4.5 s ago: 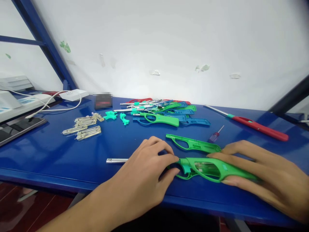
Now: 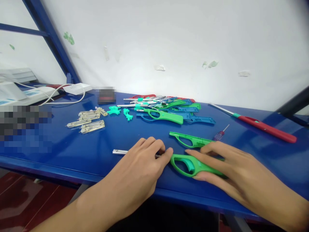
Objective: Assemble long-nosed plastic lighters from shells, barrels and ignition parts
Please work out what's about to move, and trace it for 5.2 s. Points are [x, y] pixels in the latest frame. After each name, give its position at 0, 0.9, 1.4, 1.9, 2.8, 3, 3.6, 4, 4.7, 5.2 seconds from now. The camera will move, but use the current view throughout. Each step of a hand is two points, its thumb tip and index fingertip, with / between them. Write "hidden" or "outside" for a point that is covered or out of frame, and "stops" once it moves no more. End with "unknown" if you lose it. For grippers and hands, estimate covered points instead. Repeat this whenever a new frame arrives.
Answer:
green lighter body with metal barrel: [182, 164] [181, 164] [179, 164] [178, 163] [180, 163] [180, 163] [179, 159] [180, 162] [180, 158] [178, 161]
green lighter shell cover: [200, 166] [198, 166] [196, 166] [195, 166] [198, 165] [198, 164] [197, 160] [197, 164] [196, 160] [194, 164]
left hand: [155, 158]/[172, 153] [150, 159]/[169, 155] [151, 160]/[166, 155] [150, 160]/[163, 155] [145, 163]/[166, 155] [146, 163]/[166, 157] [144, 160]/[166, 153] [166, 161]/[168, 159] [171, 156]/[168, 154] [171, 158]/[170, 159]
right hand: [197, 176]/[185, 156] [194, 175]/[182, 156] [193, 174]/[181, 156] [190, 173]/[179, 155] [193, 171]/[179, 152] [196, 169]/[180, 149] [206, 167]/[187, 153] [211, 170]/[190, 159] [204, 168]/[190, 156] [203, 170]/[190, 161]

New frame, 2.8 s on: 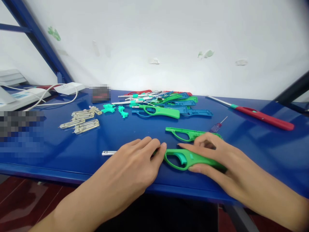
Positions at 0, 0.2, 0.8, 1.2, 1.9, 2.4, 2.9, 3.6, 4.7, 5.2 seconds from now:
green lighter body with metal barrel: [176, 159] [176, 158] [176, 154] [175, 157] [175, 153] [174, 157] [175, 158] [184, 172] [183, 173] [185, 170]
green lighter shell cover: [194, 159] [194, 158] [193, 154] [193, 158] [192, 155] [190, 158] [191, 160] [204, 177] [204, 179] [205, 173]
left hand: [141, 160]/[162, 151] [142, 160]/[162, 152] [140, 157]/[162, 149] [162, 157]/[164, 155] [166, 152]/[165, 149] [166, 153]/[166, 154] [162, 154]/[161, 162] [168, 156]/[170, 156] [166, 156]/[166, 164] [159, 159]/[177, 154]
right hand: [189, 165]/[175, 147] [192, 163]/[176, 144] [201, 161]/[183, 148] [206, 164]/[187, 153] [200, 162]/[186, 151] [198, 164]/[187, 155] [196, 162]/[187, 157] [210, 183]/[191, 164] [205, 181]/[188, 162] [210, 178]/[193, 157]

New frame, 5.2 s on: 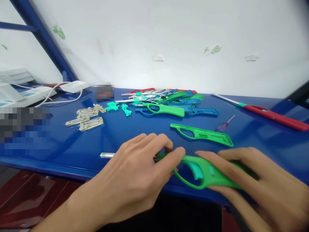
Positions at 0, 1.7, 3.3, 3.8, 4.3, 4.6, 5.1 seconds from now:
green lighter body with metal barrel: [191, 169] [191, 180] hidden hidden [191, 173] [190, 173] [190, 170]
green lighter shell cover: [212, 173] [208, 182] hidden hidden [209, 177] [209, 178] [207, 173]
left hand: [163, 158]/[182, 152] [175, 184]/[192, 177] unknown
right hand: [216, 178]/[198, 156] [224, 194]/[207, 181] unknown

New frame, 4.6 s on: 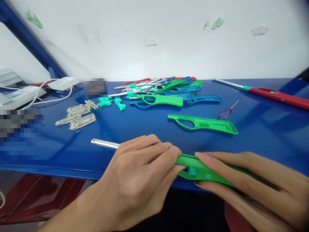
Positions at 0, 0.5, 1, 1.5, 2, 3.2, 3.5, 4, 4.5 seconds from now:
green lighter body with metal barrel: [190, 167] [190, 163] [191, 168] [190, 168] [187, 161] [182, 156] stops
green lighter shell cover: [211, 171] [208, 166] [212, 170] [211, 171] [205, 163] [204, 158] [205, 159] stops
left hand: [180, 159]/[176, 172] [182, 155]/[180, 156] [176, 151]/[177, 170] [177, 147]/[169, 174] [174, 147]/[177, 156] [148, 142]/[156, 150] [147, 145]/[156, 151] [142, 147]/[154, 156] [140, 147]/[153, 156]
right hand: [220, 181]/[199, 163] [210, 172]/[196, 154] [215, 172]/[194, 157] [213, 170]/[192, 161] [202, 169]/[194, 153] [203, 164]/[193, 146] [202, 167]/[192, 148] stops

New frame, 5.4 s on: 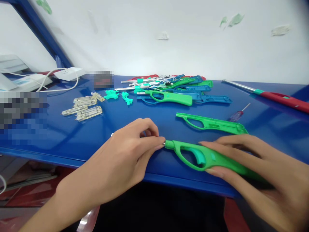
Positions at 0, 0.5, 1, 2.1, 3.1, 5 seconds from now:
green lighter body with metal barrel: [192, 155] [192, 155] [193, 156] [195, 151] [196, 150] [200, 145]
green lighter shell cover: [214, 159] [213, 159] [214, 159] [216, 155] [220, 154] [229, 161]
left hand: [154, 143]/[164, 150] [156, 140]/[173, 135] [169, 148]/[177, 146] [177, 140]/[196, 136] [176, 139]/[193, 147] unknown

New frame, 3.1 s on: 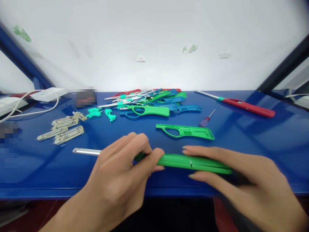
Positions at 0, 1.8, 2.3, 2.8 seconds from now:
green lighter body with metal barrel: [167, 160] [166, 156] [165, 157] [174, 157]
green lighter shell cover: [184, 162] [187, 168] [186, 165] [194, 157]
right hand: [189, 168]/[183, 154] [204, 187]/[203, 178] [213, 184]/[200, 170] [211, 150]/[206, 149]

